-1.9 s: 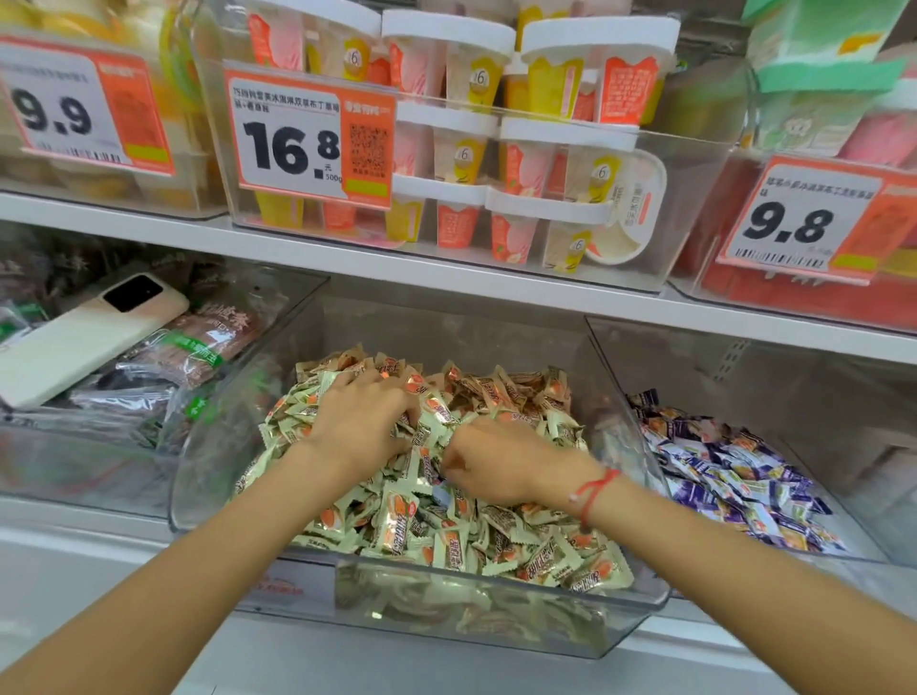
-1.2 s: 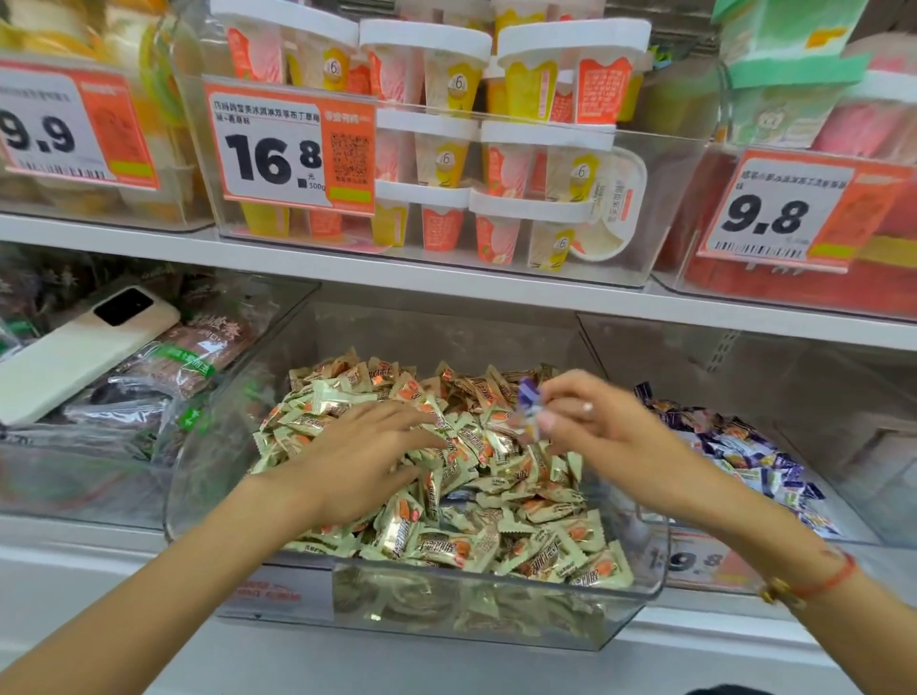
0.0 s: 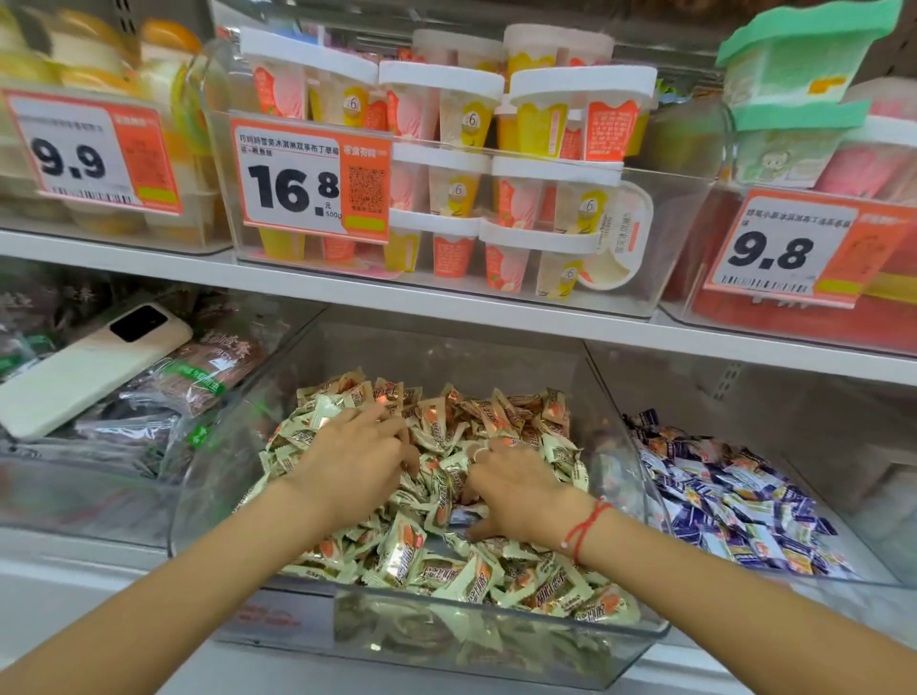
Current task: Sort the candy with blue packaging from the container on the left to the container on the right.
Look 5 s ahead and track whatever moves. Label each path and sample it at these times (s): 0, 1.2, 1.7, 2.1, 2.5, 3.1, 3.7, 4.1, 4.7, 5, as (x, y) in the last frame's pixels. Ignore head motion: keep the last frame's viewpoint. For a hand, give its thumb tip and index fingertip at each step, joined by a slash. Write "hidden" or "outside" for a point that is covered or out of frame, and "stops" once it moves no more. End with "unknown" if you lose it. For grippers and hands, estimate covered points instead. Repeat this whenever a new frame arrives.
blue-and-white wrapped candy: hidden (392, 426) (386, 429) (382, 431) (389, 437) (391, 439) (449, 430) (566, 424) hidden hidden
blue-and-white wrapped candy: hidden hidden hidden hidden hidden hidden (513, 437) (608, 512) hidden hidden
left hand: (412, 456)/(435, 454) (401, 417)/(384, 436) (393, 420)/(378, 428) (390, 418)/(372, 440) (396, 426)/(379, 457) (396, 428)/(388, 438) (451, 426)/(447, 415) (514, 452)/(514, 439) (470, 506)/(475, 491) (452, 466)/(463, 470)
right hand: (461, 528)/(476, 491) (396, 533)/(392, 468) (480, 523)/(479, 547) (450, 493)/(438, 488) (460, 481)/(505, 506) (453, 505)/(469, 493) (501, 449)/(491, 421) (555, 413)/(543, 403) (633, 486)/(634, 445) (647, 472)/(644, 441)

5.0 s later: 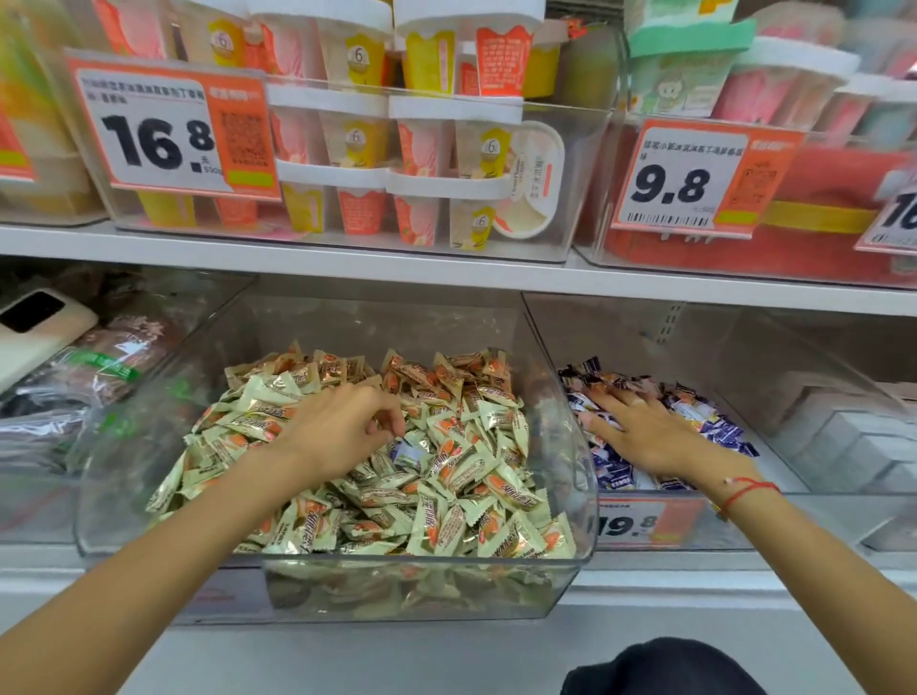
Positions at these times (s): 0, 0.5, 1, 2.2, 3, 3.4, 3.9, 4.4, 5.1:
left hand: (394, 430)/(405, 432) (417, 456)/(410, 441) (418, 458)/(428, 439) (464, 483)/(481, 448) (325, 420)/(333, 395) (314, 372)/(333, 358) (394, 414)/(403, 398) (483, 442)/(501, 421) (390, 402)/(412, 414)
right hand: (585, 416)/(584, 387) (537, 425)/(520, 382) (497, 450)/(502, 442) (586, 425)/(570, 395) (395, 395)/(444, 382) (348, 477)/(345, 455) (523, 393)/(500, 354) (550, 406)/(526, 357) (553, 401)/(520, 369)

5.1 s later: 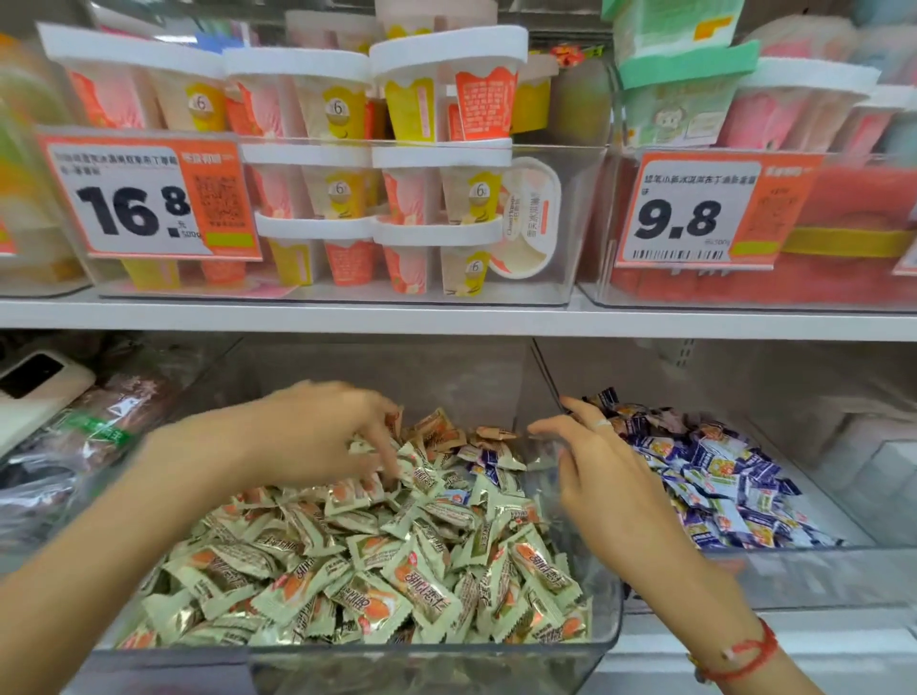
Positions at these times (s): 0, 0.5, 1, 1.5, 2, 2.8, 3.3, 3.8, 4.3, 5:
blue-and-white wrapped candy: (456, 496) (453, 472) (450, 447) (447, 419) (557, 420) (550, 435) (559, 425) (551, 396) (585, 423) hidden
blue-and-white wrapped candy: hidden hidden hidden hidden hidden hidden hidden (480, 393) (568, 396) (600, 418)
left hand: (389, 459)/(413, 469) (438, 504)/(447, 501) (446, 500)/(458, 485) (453, 435)/(465, 424) (552, 524)/(540, 485) (336, 485)/(345, 448) (493, 469)/(495, 447) (469, 400)/(476, 410) (494, 496)/(498, 473) (479, 450)/(488, 445)
right hand: (565, 448)/(528, 413) (563, 438)/(530, 432) (540, 447)/(525, 411) (476, 414)/(471, 414) (562, 401)/(558, 422) (545, 416)/(548, 431) (567, 399)/(544, 415) (498, 390)/(519, 392) (541, 403)/(558, 415) (576, 406)/(572, 431)

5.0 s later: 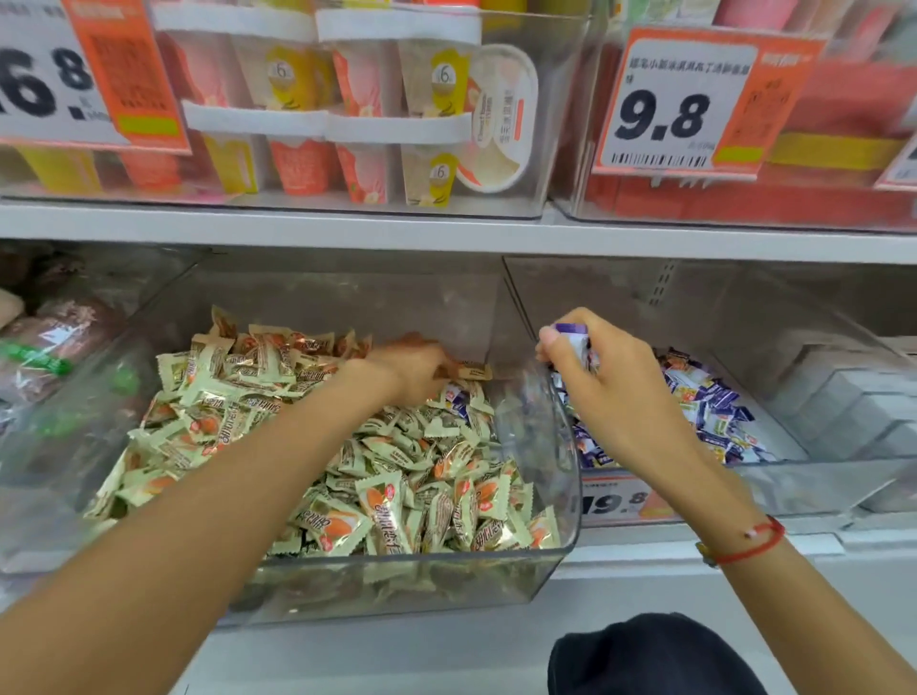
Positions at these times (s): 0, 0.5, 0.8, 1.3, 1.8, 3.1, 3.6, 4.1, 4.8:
blue-and-white wrapped candy: (570, 341) (545, 344) (522, 338) (556, 351) (589, 363) hidden hidden hidden hidden
blue-and-white wrapped candy: hidden (459, 369) (486, 319) (566, 358) (560, 360) hidden hidden hidden hidden
blue-and-white wrapped candy: (456, 398) (456, 398) (456, 398) (456, 398) (440, 366) hidden hidden hidden hidden
left hand: (451, 382)/(460, 378) (467, 373)/(458, 358) (478, 362)/(477, 318) (458, 406)/(479, 393) (446, 372)/(440, 352) (256, 411)/(260, 375) (72, 416)/(81, 356) (71, 421)/(80, 362) (323, 457)/(310, 476)
right hand: (547, 330)/(542, 356) (518, 335)/(510, 344) (454, 322)/(461, 313) (528, 346)/(540, 360) (527, 356)/(516, 353) (591, 364)/(598, 338) (154, 544)/(115, 471) (326, 423)/(312, 393) (323, 402)/(302, 417)

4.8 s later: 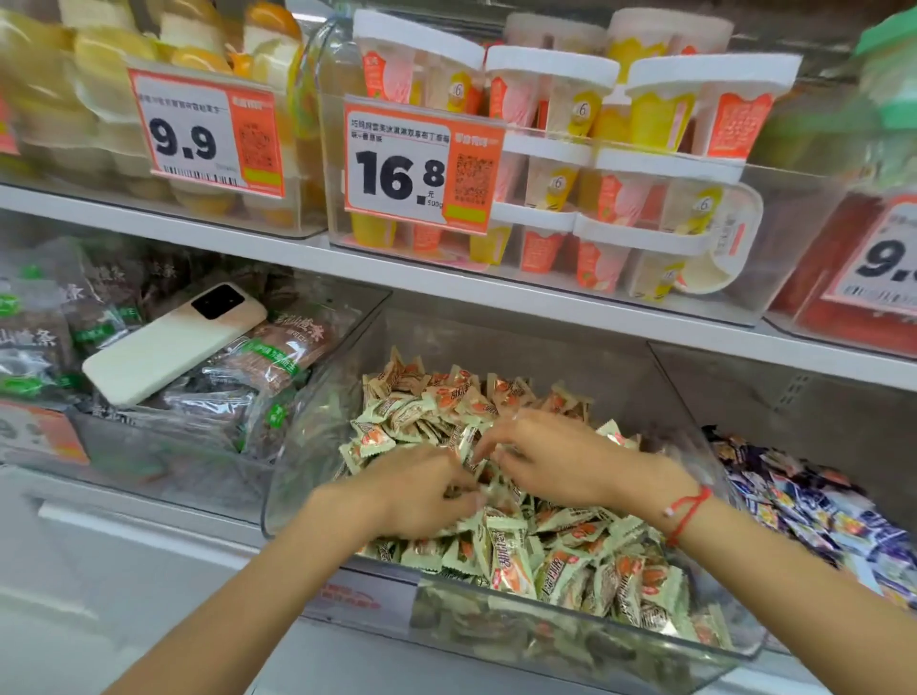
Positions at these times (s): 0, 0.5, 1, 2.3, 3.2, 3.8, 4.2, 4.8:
blue-and-white wrapped candy: hidden (462, 482) (462, 430) (342, 401) (340, 395) (348, 391) (552, 414) hidden
left hand: (491, 498)/(464, 513) (428, 463)/(438, 459) (465, 444)/(477, 410) (343, 409)/(341, 391) (343, 410)/(334, 392) (349, 406)/(343, 385) (568, 448)/(550, 412) (488, 515)/(509, 486)
right hand: (494, 447)/(467, 455) (466, 484)/(479, 482) (466, 424)/(464, 432) (520, 499)/(490, 465) (552, 432)/(586, 396) (457, 468)/(459, 427) (595, 417)/(566, 394) (746, 496)/(731, 516)

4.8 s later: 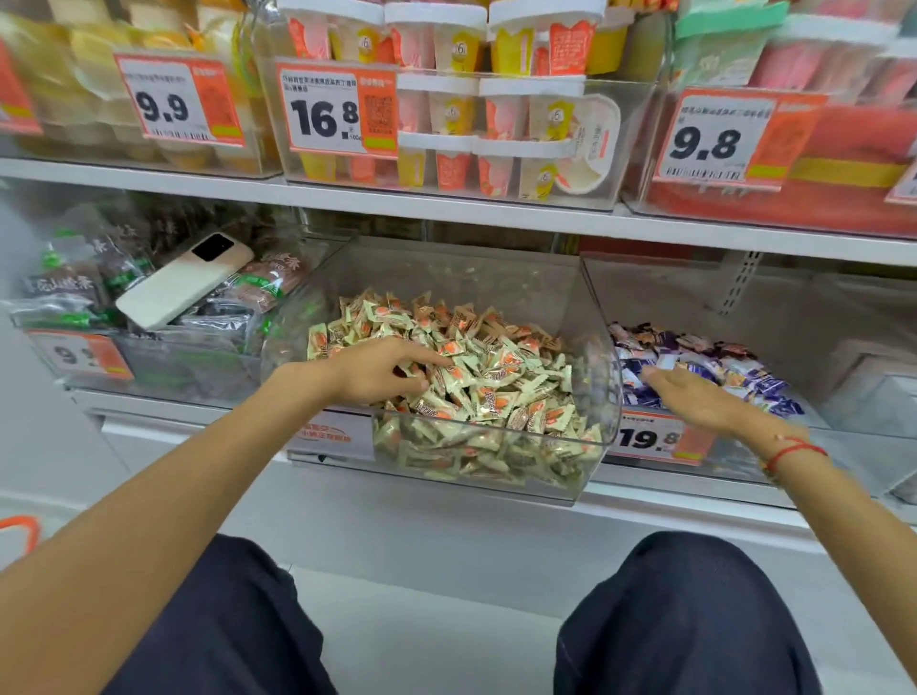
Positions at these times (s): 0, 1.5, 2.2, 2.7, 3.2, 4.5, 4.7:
clear plastic bin of gold-wrapped candy: (447, 373) (447, 373) (447, 373) (447, 373) (447, 373) (436, 348) (437, 345)
blue-and-white wrapped candy: hidden hidden (339, 416) (490, 321) hidden hidden hidden
left hand: (432, 383)/(452, 366) (279, 335)/(295, 310) (278, 332)/(291, 311) (323, 312)/(330, 280) (440, 369)/(448, 336) (394, 397)/(380, 390) (396, 396)/(383, 389)
right hand: (635, 356)/(637, 381) (339, 431)/(299, 428) (333, 420)/(331, 426) (482, 331)/(466, 314) (682, 381)/(669, 367) (504, 409)/(507, 403) (501, 406)/(502, 403)

